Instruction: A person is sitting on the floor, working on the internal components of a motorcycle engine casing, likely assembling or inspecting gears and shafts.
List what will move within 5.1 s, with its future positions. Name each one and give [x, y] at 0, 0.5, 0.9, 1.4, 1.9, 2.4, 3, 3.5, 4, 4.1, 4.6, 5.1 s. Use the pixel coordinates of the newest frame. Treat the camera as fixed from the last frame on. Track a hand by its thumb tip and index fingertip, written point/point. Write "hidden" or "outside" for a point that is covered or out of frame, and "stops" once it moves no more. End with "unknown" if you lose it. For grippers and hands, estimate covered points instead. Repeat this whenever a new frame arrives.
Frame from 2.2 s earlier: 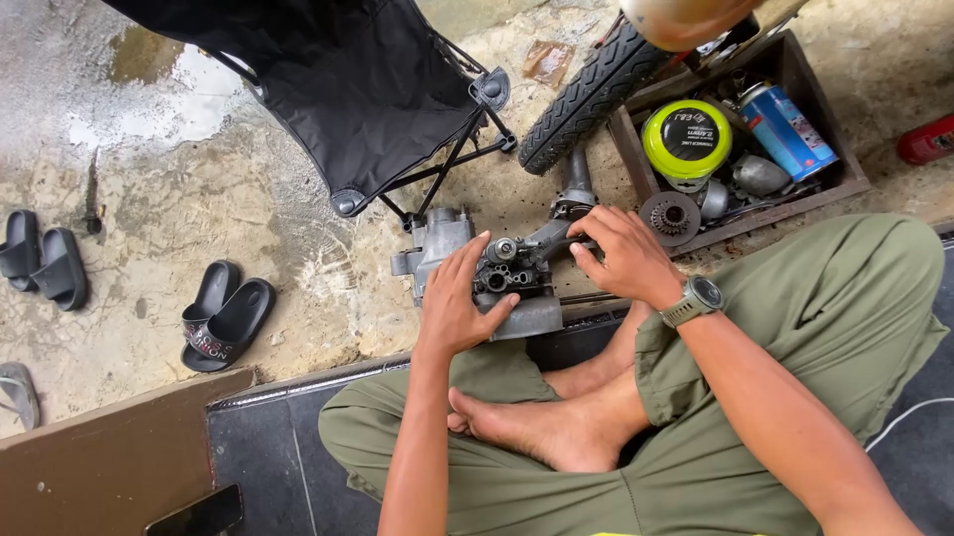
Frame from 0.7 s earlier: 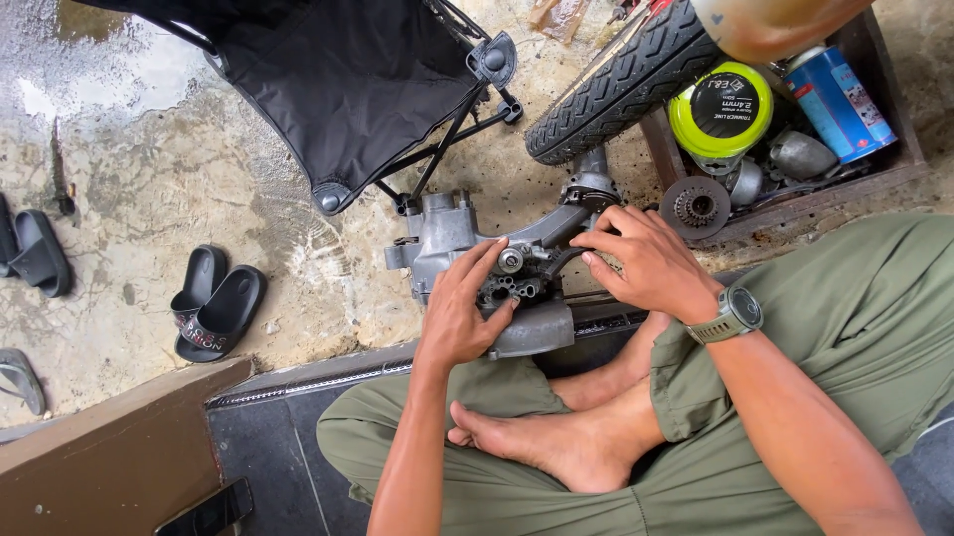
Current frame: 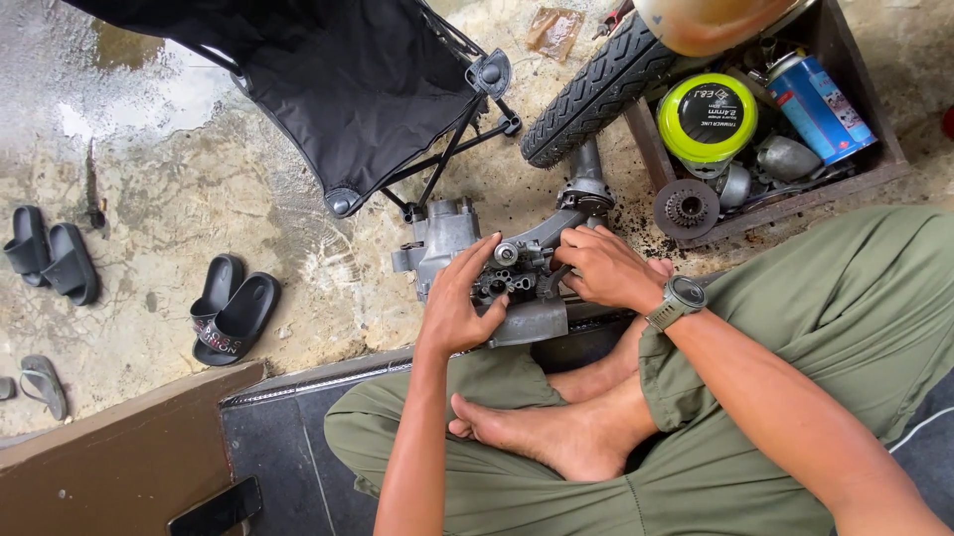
thin black hand tool: [565, 270] [566, 275] [569, 274] [567, 274] [586, 263] [587, 242] [574, 237] [569, 237] [569, 230] [573, 225] stops
right hand: [563, 275]/[567, 269] [556, 282]/[568, 276] [558, 279]/[572, 276] [546, 280]/[561, 278] [580, 265]/[571, 250] [592, 251]/[586, 239] [579, 240]/[572, 238] [561, 245]/[557, 244] [557, 234]/[557, 237] [561, 231]/[564, 230] [563, 236]/[563, 233] [563, 230]/[564, 226]

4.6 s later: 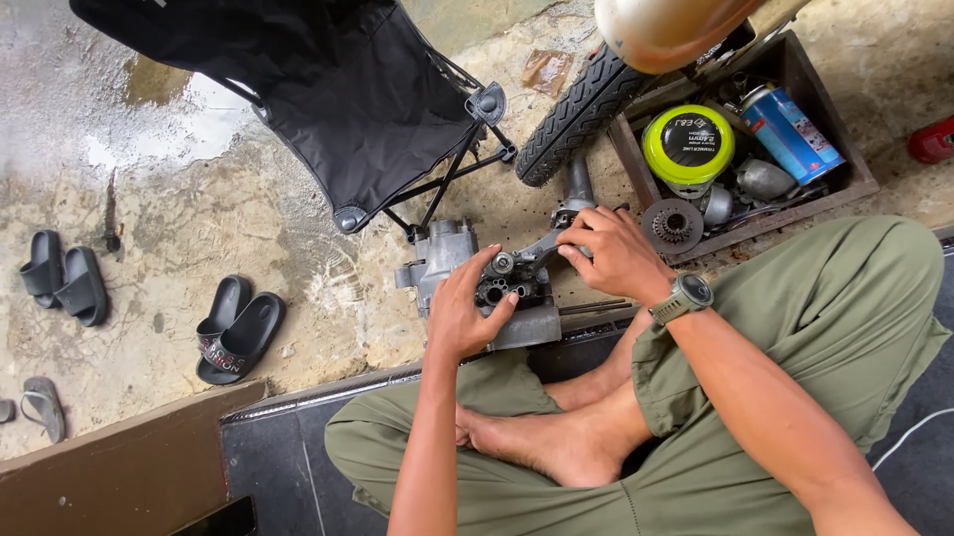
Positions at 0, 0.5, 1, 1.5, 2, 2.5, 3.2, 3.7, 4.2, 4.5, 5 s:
thin black hand tool: [569, 241] [571, 237] [567, 241] [569, 239] [570, 237] [578, 236] [578, 246] [558, 256] [564, 252] [550, 266] [549, 270]
right hand: [564, 249]/[564, 248] [564, 244]/[565, 242] [562, 249]/[564, 245] [563, 245]/[565, 242] [564, 247]/[565, 242] [573, 239]/[577, 235] [567, 250]/[577, 246] [552, 261]/[559, 256] [562, 253]/[575, 248] [549, 269]/[552, 267] [549, 274]/[558, 279]

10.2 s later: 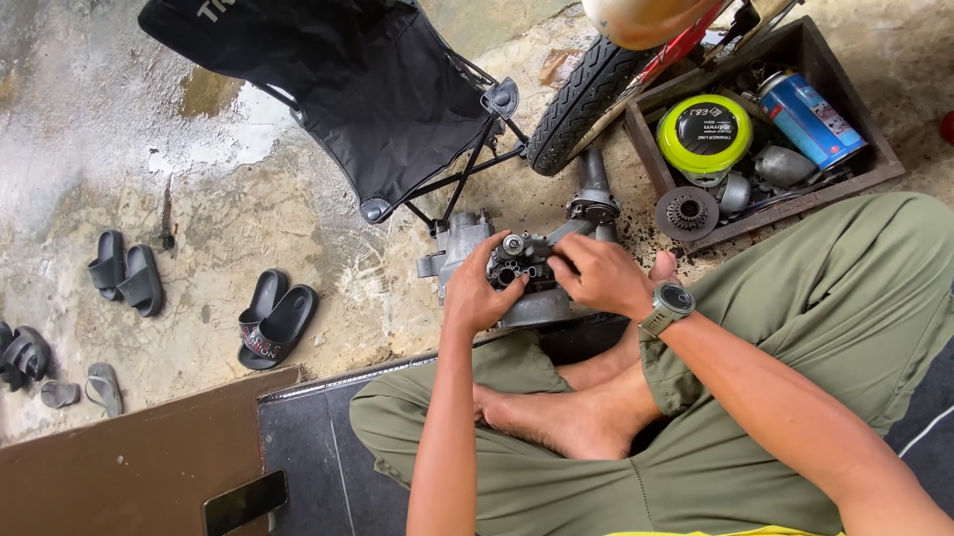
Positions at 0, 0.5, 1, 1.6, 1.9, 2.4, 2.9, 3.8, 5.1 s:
thin black hand tool: [560, 253] [557, 252] [571, 239] [574, 238] [568, 246] [563, 244] [571, 230] [582, 223] [578, 231]
right hand: [555, 258]/[563, 258] [558, 251]/[565, 251] [575, 247]/[580, 244] [579, 237]/[581, 240] [576, 245]/[572, 248] [560, 247]/[567, 248] [567, 229]/[575, 232] [583, 227]/[587, 221] [569, 241]/[573, 236]

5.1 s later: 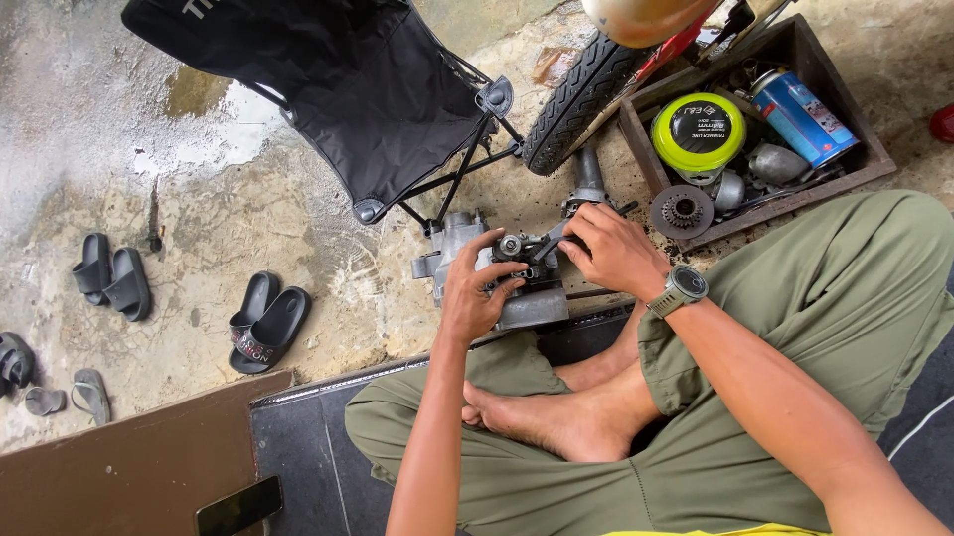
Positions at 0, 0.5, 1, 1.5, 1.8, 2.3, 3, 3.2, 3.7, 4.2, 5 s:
left hand: [525, 276]/[525, 267] [523, 274]/[526, 272] [529, 275]/[526, 276] [532, 280]/[526, 277] [531, 278]/[523, 280] [524, 273]/[519, 275] [521, 267]/[518, 276] [516, 264]/[518, 273] [518, 267]/[516, 270] [517, 266]/[514, 258] [517, 268]/[508, 233]
right hand: [567, 244]/[570, 238] [565, 245]/[570, 240] [566, 249]/[572, 243] [567, 251]/[571, 242] [562, 251]/[566, 245] [565, 249]/[573, 243] [572, 233]/[572, 232] [570, 234]/[572, 228] [571, 226]/[574, 222] [562, 227]/[565, 231] [557, 225]/[560, 233]

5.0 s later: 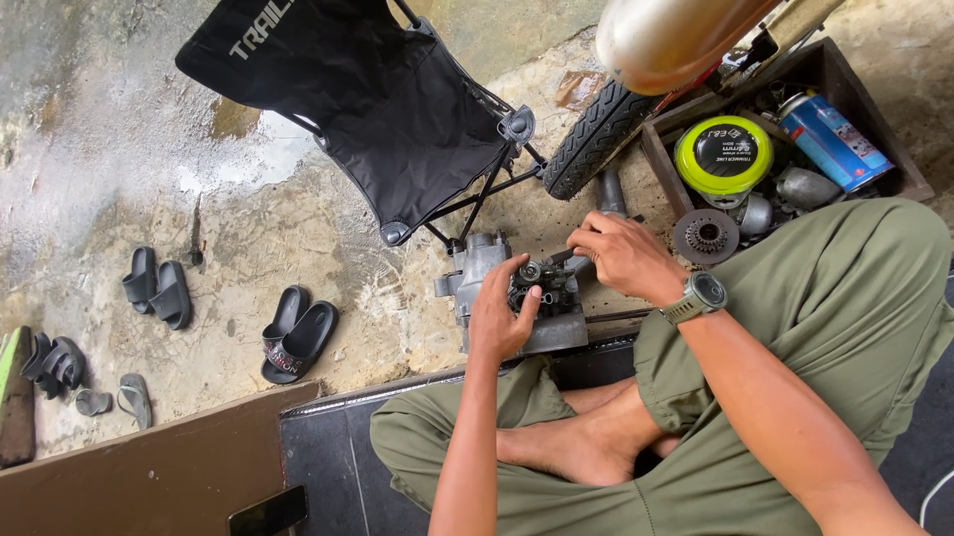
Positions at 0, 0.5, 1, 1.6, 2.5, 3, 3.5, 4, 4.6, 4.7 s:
right hand: [575, 247]/[578, 253] [575, 247]/[577, 252] [574, 243]/[574, 251] [572, 246]/[573, 251] [579, 242]/[582, 243] [580, 243]/[583, 246] [576, 244]/[584, 253] [565, 251]/[572, 260] [573, 255]/[564, 243] [577, 252]/[560, 238]

